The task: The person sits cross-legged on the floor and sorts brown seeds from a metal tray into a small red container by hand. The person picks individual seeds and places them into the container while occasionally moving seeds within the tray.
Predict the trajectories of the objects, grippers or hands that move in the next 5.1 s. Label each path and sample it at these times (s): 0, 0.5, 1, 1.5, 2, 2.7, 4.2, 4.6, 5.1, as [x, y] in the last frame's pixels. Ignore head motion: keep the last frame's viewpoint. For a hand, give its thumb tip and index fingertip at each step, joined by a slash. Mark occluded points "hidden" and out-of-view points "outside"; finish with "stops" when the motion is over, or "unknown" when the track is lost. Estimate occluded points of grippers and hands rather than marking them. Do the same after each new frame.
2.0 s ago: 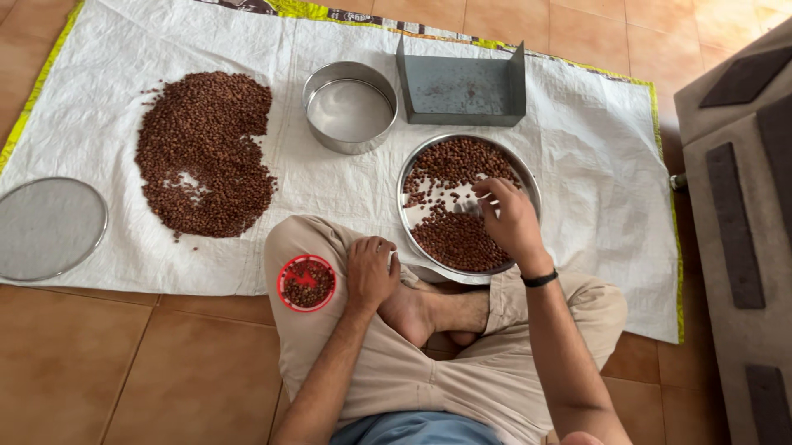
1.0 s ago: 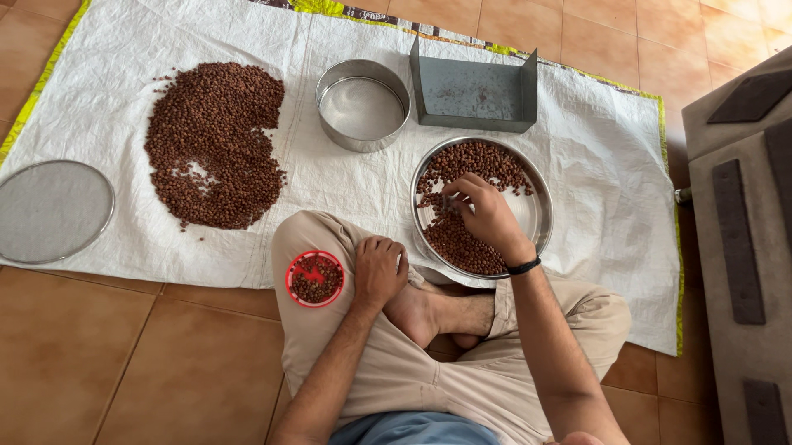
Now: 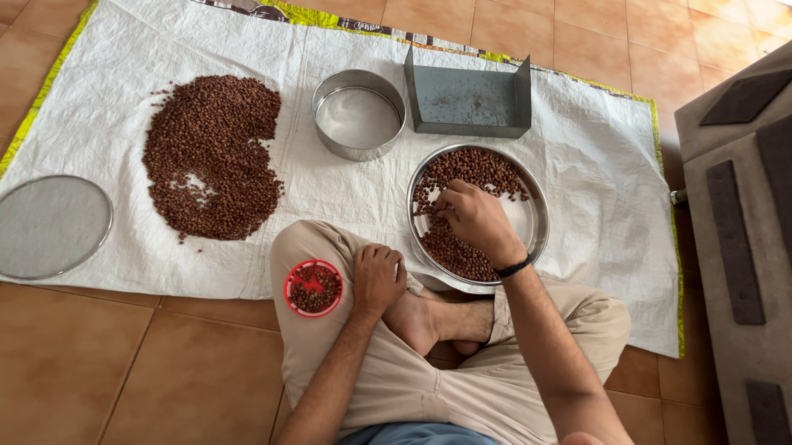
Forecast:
left hand: [401, 262]/[398, 259] [400, 263]/[398, 260] [399, 263]/[398, 260] [399, 264]/[398, 260] [399, 263]/[398, 259] [399, 264]/[398, 260] [416, 208]/[414, 211] [419, 213]/[417, 211] [413, 209]/[414, 215]
right hand: [445, 210]/[443, 209] [451, 213]/[445, 210] [449, 211]/[447, 209] [451, 212]/[443, 209] [449, 211]/[443, 206] [443, 213]/[441, 212] [437, 218]/[439, 210] [443, 226]/[441, 218] [469, 209]/[470, 208]

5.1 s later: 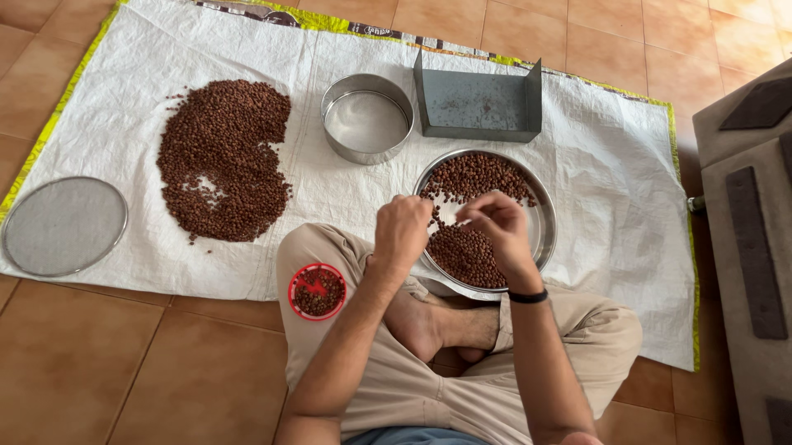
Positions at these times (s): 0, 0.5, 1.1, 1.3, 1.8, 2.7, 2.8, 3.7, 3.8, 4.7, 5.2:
left hand: [416, 209]/[417, 215] [420, 224]/[431, 233] [394, 274]/[400, 270] [391, 278]/[394, 274] [388, 276]/[391, 274] [384, 278]/[390, 276] [382, 279]/[388, 277] [387, 282]/[391, 281] [388, 283]/[393, 282] [409, 297]/[420, 304] [368, 296]/[370, 322]
right hand: [471, 210]/[472, 209] [467, 245]/[467, 237] [444, 219]/[429, 202] [442, 218]/[425, 198] [442, 221]/[420, 208] [437, 195]/[428, 189] [438, 196]/[431, 190] [426, 205]/[424, 199] [424, 206]/[425, 203] [451, 240]/[448, 237] [453, 341]/[449, 335]

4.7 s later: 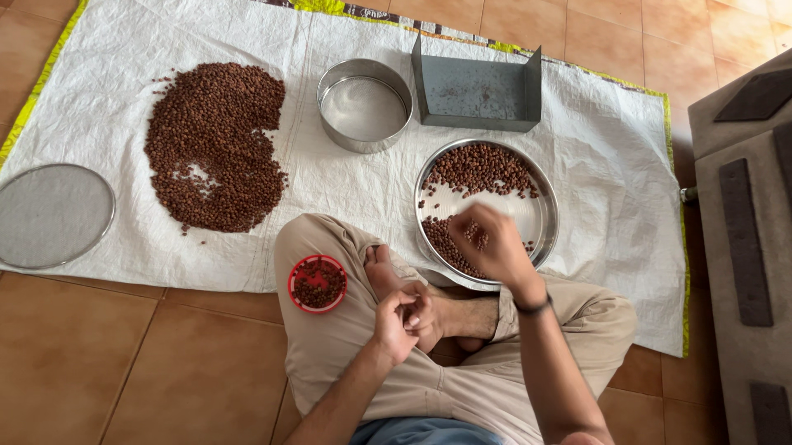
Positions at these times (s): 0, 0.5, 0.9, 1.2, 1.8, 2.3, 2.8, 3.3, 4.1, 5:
left hand: [413, 292]/[424, 299] [371, 291]/[373, 317] [329, 202]/[363, 215] [329, 211]/[360, 219] [418, 190]/[424, 180] [421, 190]/[427, 188] [441, 187]/[435, 186] [427, 167]/[425, 165] [426, 176]/[433, 166] [438, 174]/[434, 174]
right hand: [457, 235]/[453, 232] [458, 336]/[454, 330] [472, 343]/[467, 334] [487, 336]/[483, 329] [467, 201]/[461, 181] [476, 189]/[468, 177] [459, 182]/[455, 178] [461, 181]/[460, 181] [455, 195]/[451, 190] [472, 181]/[467, 172]

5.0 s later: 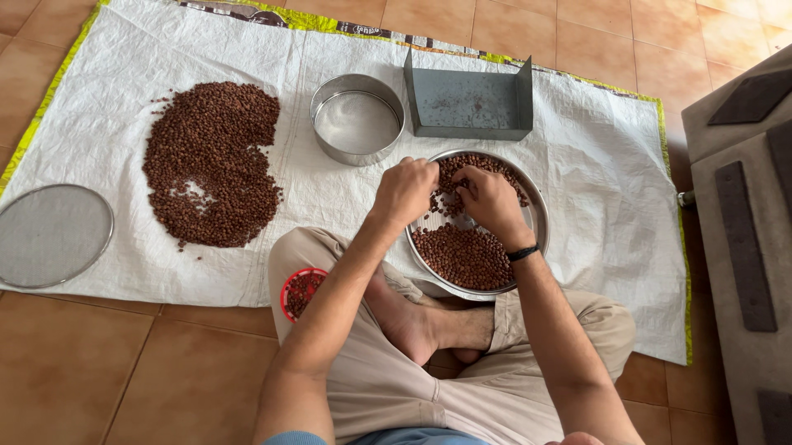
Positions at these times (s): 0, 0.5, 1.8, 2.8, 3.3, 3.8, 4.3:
left hand: [431, 182]/[426, 183] [438, 166]/[436, 174] [435, 184]/[441, 181] [435, 184]/[437, 187] [456, 184]/[458, 186] [453, 190]/[455, 186] [446, 163]/[453, 179]
right hand: [463, 188]/[458, 179] [460, 189]/[458, 184] [470, 193]/[467, 190] [485, 195]/[479, 188] [494, 203]/[488, 197] [490, 204]/[482, 197] [519, 189]/[508, 189]

